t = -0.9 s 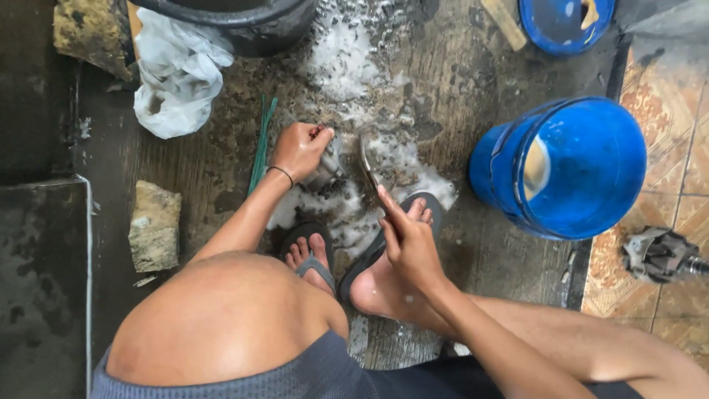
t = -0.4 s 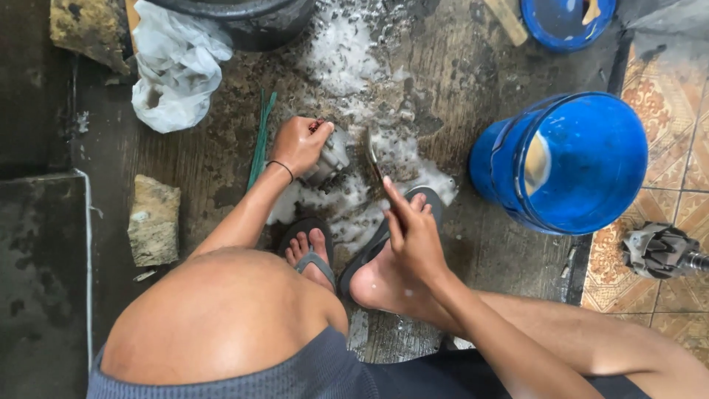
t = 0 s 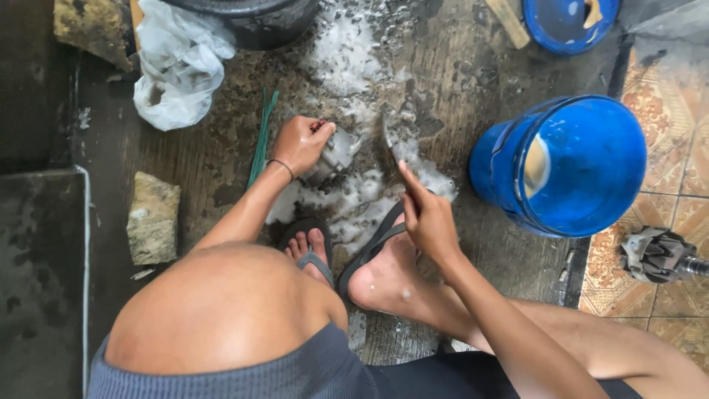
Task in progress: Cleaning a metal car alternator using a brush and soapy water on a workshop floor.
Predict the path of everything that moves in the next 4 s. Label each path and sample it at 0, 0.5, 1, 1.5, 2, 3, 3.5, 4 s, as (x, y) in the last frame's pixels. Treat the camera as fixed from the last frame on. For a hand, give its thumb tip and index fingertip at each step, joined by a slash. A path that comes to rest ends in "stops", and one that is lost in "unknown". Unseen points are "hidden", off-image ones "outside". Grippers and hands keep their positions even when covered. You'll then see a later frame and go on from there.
wire scrubbing brush: (393, 150) (386, 172) (381, 174) (380, 169) (383, 159) (377, 169) (383, 157) (375, 163)
right hand: (401, 203)/(395, 168) (397, 214)/(392, 182) (393, 219)/(389, 187) (396, 207)/(394, 172) (393, 209)/(393, 175) (389, 212)/(387, 177) (388, 205)/(385, 172) (398, 208)/(390, 176)

